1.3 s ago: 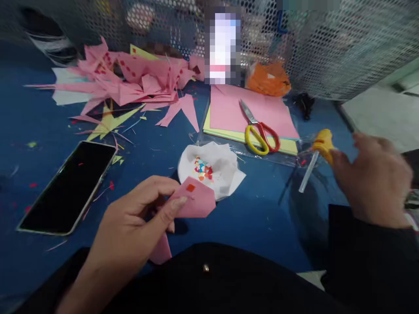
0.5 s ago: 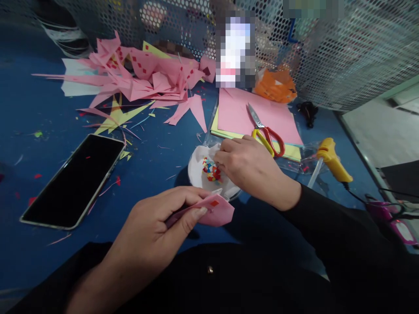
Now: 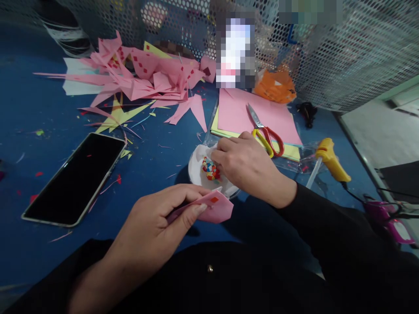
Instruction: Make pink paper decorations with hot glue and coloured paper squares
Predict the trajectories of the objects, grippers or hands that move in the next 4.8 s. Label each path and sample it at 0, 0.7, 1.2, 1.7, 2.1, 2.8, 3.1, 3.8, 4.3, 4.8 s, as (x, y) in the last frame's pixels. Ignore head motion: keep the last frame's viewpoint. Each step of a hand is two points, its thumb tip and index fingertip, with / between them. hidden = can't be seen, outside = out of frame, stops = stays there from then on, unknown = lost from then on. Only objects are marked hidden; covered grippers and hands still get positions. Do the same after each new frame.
folded pink paper piece: (212, 208) (211, 207) (207, 201) (208, 196) (204, 196) (205, 195) (206, 196) (213, 198) (213, 195) (212, 192)
small red and white paper square: hidden hidden (235, 180) (244, 187) (242, 172) (243, 165) (238, 189) (231, 195) (233, 190) (239, 192)
left hand: (207, 201)/(214, 204) (209, 201)/(213, 204) (210, 194)/(205, 198) (209, 191)/(201, 197) (206, 186)/(201, 193) (203, 188)/(198, 199) (206, 189)/(203, 196) (219, 194)/(214, 189) (207, 198)/(193, 192) (210, 203)/(216, 195)
right hand: (220, 157)/(219, 164) (221, 157)/(222, 164) (247, 186)/(240, 196) (252, 192)/(245, 200) (243, 173)/(247, 176) (245, 170)/(246, 162) (243, 188)/(242, 190) (236, 193)/(232, 197) (237, 190)/(234, 192) (244, 191)/(240, 197)

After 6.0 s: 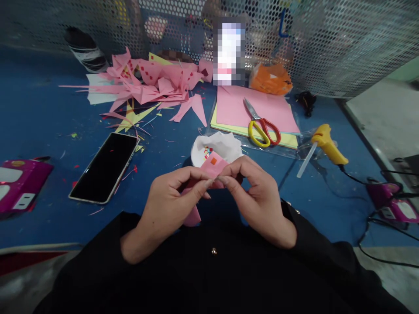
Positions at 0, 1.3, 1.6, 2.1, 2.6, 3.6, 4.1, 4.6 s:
folded pink paper piece: (209, 169) (207, 180) (208, 180) (209, 180) (206, 183) (201, 175) (190, 170) (188, 167)
small red and white paper square: (215, 180) hidden hidden hidden hidden (207, 168) (198, 161) (195, 158)
left hand: (214, 180)/(216, 183) (213, 174)/(213, 193) (213, 174)/(213, 194) (214, 175)/(213, 185) (218, 179)/(215, 182) (212, 176)/(206, 181) (200, 175)/(198, 169) (200, 169)/(195, 169)
right hand: (221, 177)/(221, 185) (219, 177)/(221, 181) (219, 177)/(221, 180) (227, 172)/(228, 159) (222, 178)/(220, 166) (248, 159)/(248, 150) (313, 146)/(327, 148) (315, 146)/(320, 149)

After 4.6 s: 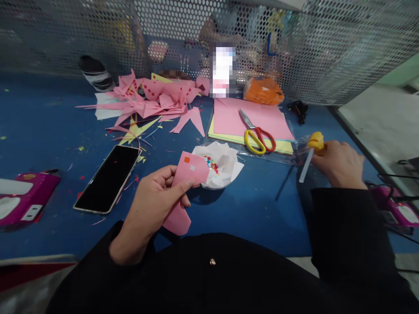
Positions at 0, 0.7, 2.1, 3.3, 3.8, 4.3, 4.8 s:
yellow hot glue gun: (316, 143) (274, 181) (235, 213) (235, 211) (235, 212) (235, 210) (240, 209)
right hand: (309, 152)/(315, 154) (250, 186)/(244, 180) (222, 208)/(227, 211) (222, 208)/(228, 212) (222, 208)/(229, 214) (224, 206)/(229, 212) (224, 210)/(234, 216)

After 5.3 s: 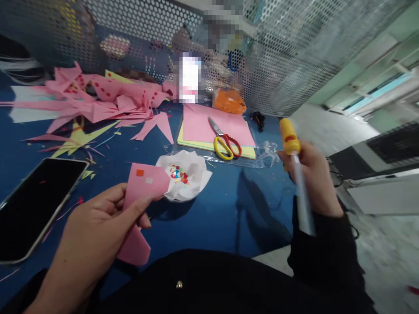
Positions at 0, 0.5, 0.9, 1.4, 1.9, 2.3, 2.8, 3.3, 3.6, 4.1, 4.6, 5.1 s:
yellow hot glue gun: (290, 140) (273, 146) (274, 149) stops
right hand: (278, 153)/(277, 147) (279, 154)/(274, 152) (267, 148)/(267, 135) (191, 165)/(187, 168) (182, 173)/(183, 179) (180, 174)/(181, 179) (179, 175)/(181, 180) (182, 173)/(183, 178) (183, 172)/(184, 178) (181, 176)/(182, 179) (187, 165)/(182, 171) (187, 169)/(189, 176)

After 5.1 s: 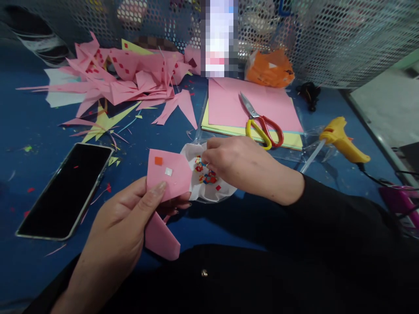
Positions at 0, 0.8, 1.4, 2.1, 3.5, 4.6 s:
folded pink paper piece: (165, 182) (165, 183) (164, 183) (186, 178) (185, 167) (206, 177)
small red and white paper square: (168, 172) (170, 172) (169, 172) (196, 162) (193, 152) (216, 166)
small blue paper square: hidden hidden hidden (237, 172) (230, 160) (235, 176)
left hand: (173, 177)/(175, 178) (170, 179)/(176, 182) (172, 180)/(180, 181) (193, 175)/(193, 193) (193, 163)/(196, 182) (213, 183)/(205, 166)
right hand: (213, 159)/(214, 168) (205, 160)/(209, 168) (214, 154)/(210, 161) (237, 169)/(239, 180) (234, 163)/(228, 158) (234, 173)/(238, 187)

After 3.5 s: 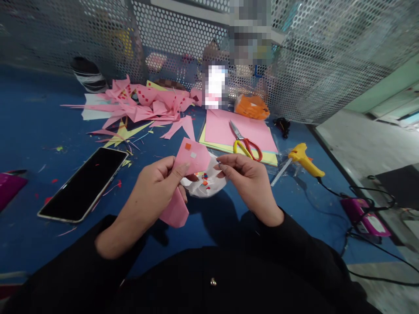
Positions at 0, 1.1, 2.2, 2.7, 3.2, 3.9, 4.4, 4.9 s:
folded pink paper piece: (187, 164) (201, 172) (200, 169) (203, 170) (204, 171) (204, 171) (202, 177) (198, 183)
small red and white paper square: (193, 154) (208, 164) (206, 161) (209, 167) (210, 166) (211, 167) (210, 171) (206, 175)
small blue paper square: (218, 163) (220, 170) (220, 172) (209, 184) (206, 181) (213, 183) (219, 176) (215, 181)
left hand: (193, 161)/(193, 175) (205, 174)/(200, 165) (197, 178)/(203, 175) (206, 183)/(204, 184) (206, 180)/(204, 185) (208, 182)/(206, 188) (208, 181)/(192, 167) (213, 185)/(209, 192)
right hand: (220, 165)/(217, 162) (218, 168)/(221, 178) (224, 174)/(223, 168) (216, 180)/(214, 176) (227, 178)/(220, 177) (222, 176)/(219, 181) (224, 173)/(223, 178) (221, 178)/(219, 183)

